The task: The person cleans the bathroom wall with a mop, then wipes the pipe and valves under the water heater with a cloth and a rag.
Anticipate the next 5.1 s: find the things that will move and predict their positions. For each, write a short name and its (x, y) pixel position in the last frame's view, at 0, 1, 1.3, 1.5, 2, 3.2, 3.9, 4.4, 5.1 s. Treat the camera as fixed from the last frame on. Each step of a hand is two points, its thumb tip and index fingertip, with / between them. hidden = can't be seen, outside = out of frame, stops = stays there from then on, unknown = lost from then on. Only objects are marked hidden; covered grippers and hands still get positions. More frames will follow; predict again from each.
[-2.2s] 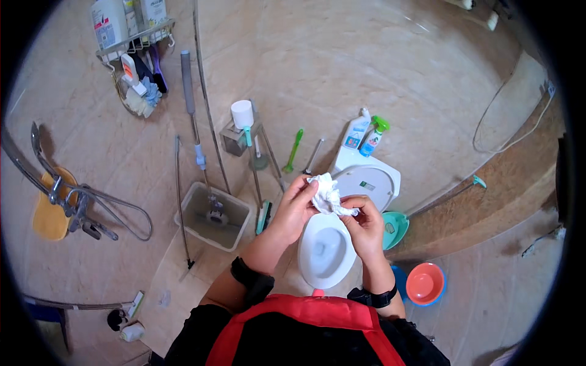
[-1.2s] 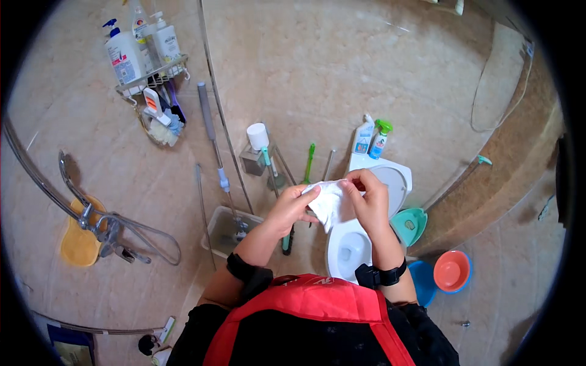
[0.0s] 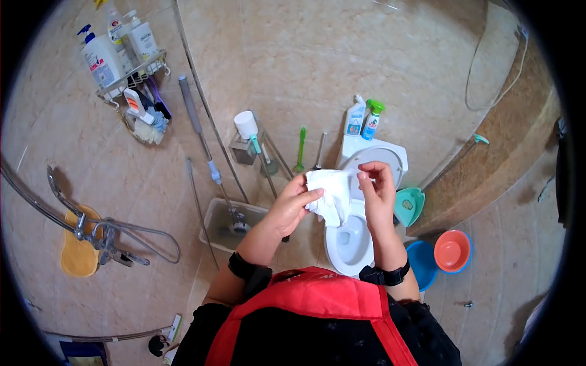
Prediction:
white cloth: (330, 195) (310, 193) (319, 177) (336, 170) (374, 46) outside outside outside outside
left hand: (322, 190)/(323, 177) (305, 176)/(300, 163) (322, 191)/(319, 174) (333, 173)/(333, 165) (373, 54)/(368, 46) outside outside outside outside
right hand: (362, 173)/(365, 168) (312, 206)/(317, 189) (326, 188)/(332, 178) (346, 176)/(350, 171) (400, 169)/(402, 161) (412, 218)/(414, 215) (407, 224)/(408, 221) (406, 220)/(406, 219) (400, 224)/(400, 222)

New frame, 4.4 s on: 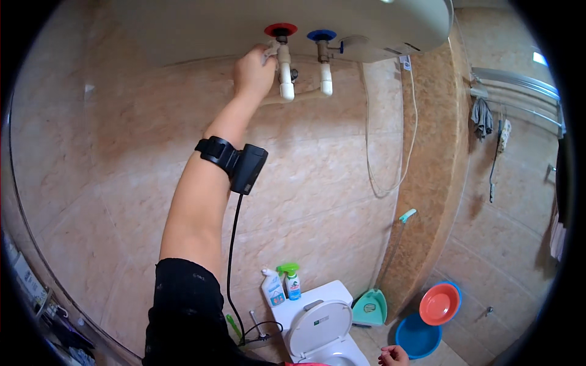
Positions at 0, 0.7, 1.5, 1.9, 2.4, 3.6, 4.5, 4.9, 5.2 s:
white cloth: (271, 50) (306, 73) (376, 323) outside hidden hidden hidden hidden hidden
left hand: (270, 58)/(267, 50) (299, 74)/(305, 67) (377, 321)/(383, 317) outside unknown
right hand: (384, 353)/(383, 351) (380, 362)/(379, 359) outside outside unknown

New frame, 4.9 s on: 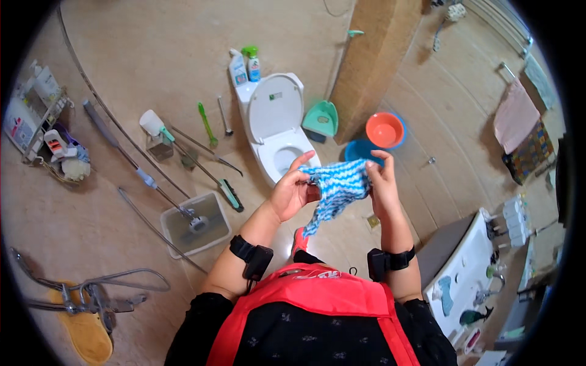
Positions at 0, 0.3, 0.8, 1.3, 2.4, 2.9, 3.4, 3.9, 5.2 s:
blue and white zigzag rag: (337, 187) (307, 135) (269, 60) outside outside outside outside outside outside
left hand: (308, 174)/(315, 155) (300, 136)/(297, 119) (264, 62)/(271, 62) outside outside outside outside outside outside
right hand: (366, 164)/(369, 155) (325, 140)/(325, 130) (279, 68)/(280, 58) (301, 84)/(303, 79) (320, 108)/(322, 104) (315, 110)/(317, 105) (317, 113)/(319, 108) (319, 118)/(321, 113) (317, 131)/(320, 126)

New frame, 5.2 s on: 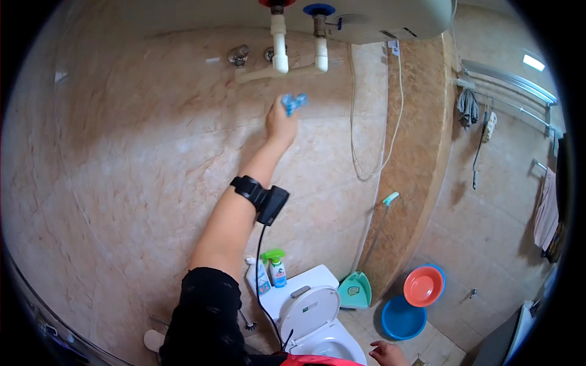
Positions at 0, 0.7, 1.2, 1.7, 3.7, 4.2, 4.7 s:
blue and white zigzag rag: (293, 103) (328, 32) (308, 40) (310, 67) (245, 52) (234, 107) (315, 224)
left hand: (293, 104)/(281, 95) (316, 16)/(278, 14) (317, 49)/(297, 42) (317, 71)/(299, 55) (239, 47)/(238, 39) (225, 95)/(234, 100) (316, 196)/(325, 208)
right hand: (371, 353)/(373, 344) (367, 353)/(369, 343) (368, 352)/(367, 344) (373, 359)/(372, 351) (361, 356)/(363, 347) (362, 359)/(358, 351) (331, 244)/(329, 226)

